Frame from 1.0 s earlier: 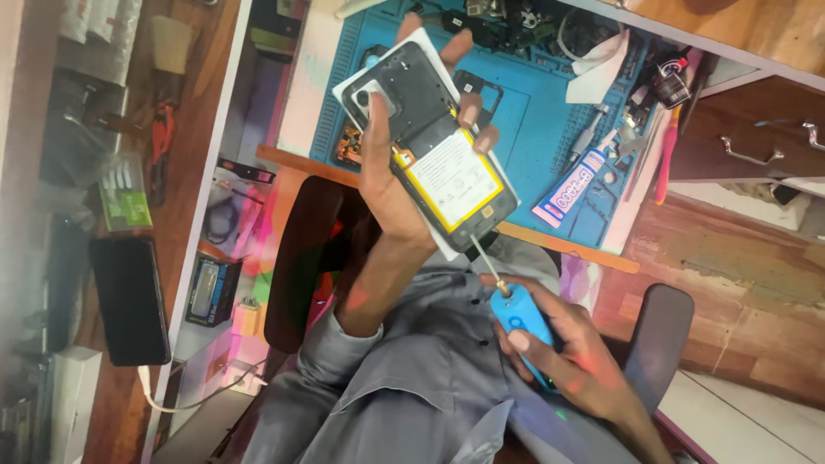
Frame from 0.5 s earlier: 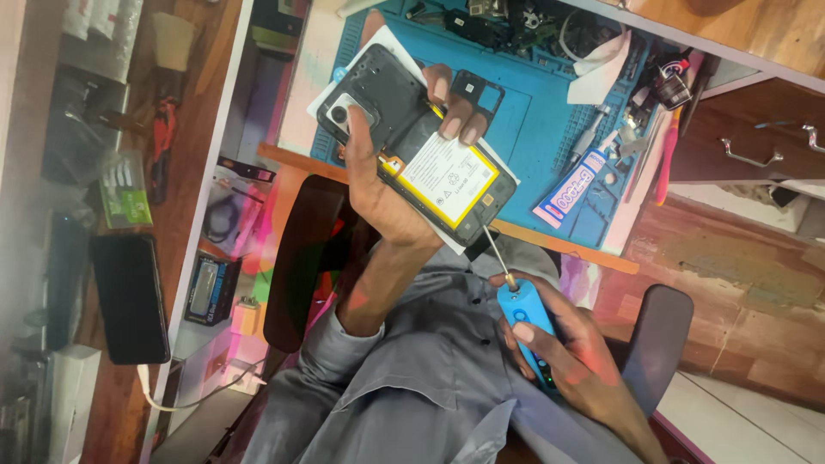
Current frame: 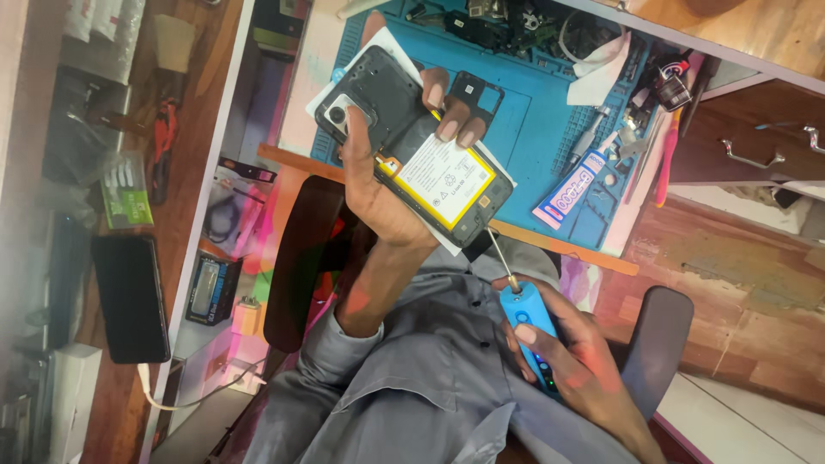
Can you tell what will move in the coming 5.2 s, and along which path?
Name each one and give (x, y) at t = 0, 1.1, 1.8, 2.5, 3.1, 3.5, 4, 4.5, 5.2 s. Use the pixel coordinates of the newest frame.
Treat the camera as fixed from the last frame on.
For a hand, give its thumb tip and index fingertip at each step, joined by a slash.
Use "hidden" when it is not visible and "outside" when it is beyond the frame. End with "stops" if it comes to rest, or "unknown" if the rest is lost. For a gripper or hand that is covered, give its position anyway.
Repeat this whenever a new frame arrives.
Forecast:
opened smartphone with white backing sheet: (414, 147) (421, 141) (418, 138) (397, 138) (422, 148) (428, 150) (441, 162) (432, 163) (449, 157)
blue electric rotary tool: (531, 330) (536, 324) (539, 321) (547, 335) (531, 340) (532, 336) (533, 327) (529, 328) (630, 284)
left hand: (343, 113)/(413, 77) (359, 92)/(428, 86) (351, 85)/(410, 82) (325, 69)/(402, 80) (376, 62)/(457, 69) (386, 66)/(475, 68) (393, 75)/(500, 48) (386, 71)/(496, 41) (443, 114)/(486, 83)
right hand: (517, 328)/(498, 289) (522, 320)/(508, 280) (523, 319)/(509, 276) (534, 341)/(518, 287) (515, 347)/(495, 302) (516, 342)/(496, 298) (518, 328)/(501, 284) (515, 331)/(496, 287) (632, 275)/(613, 222)

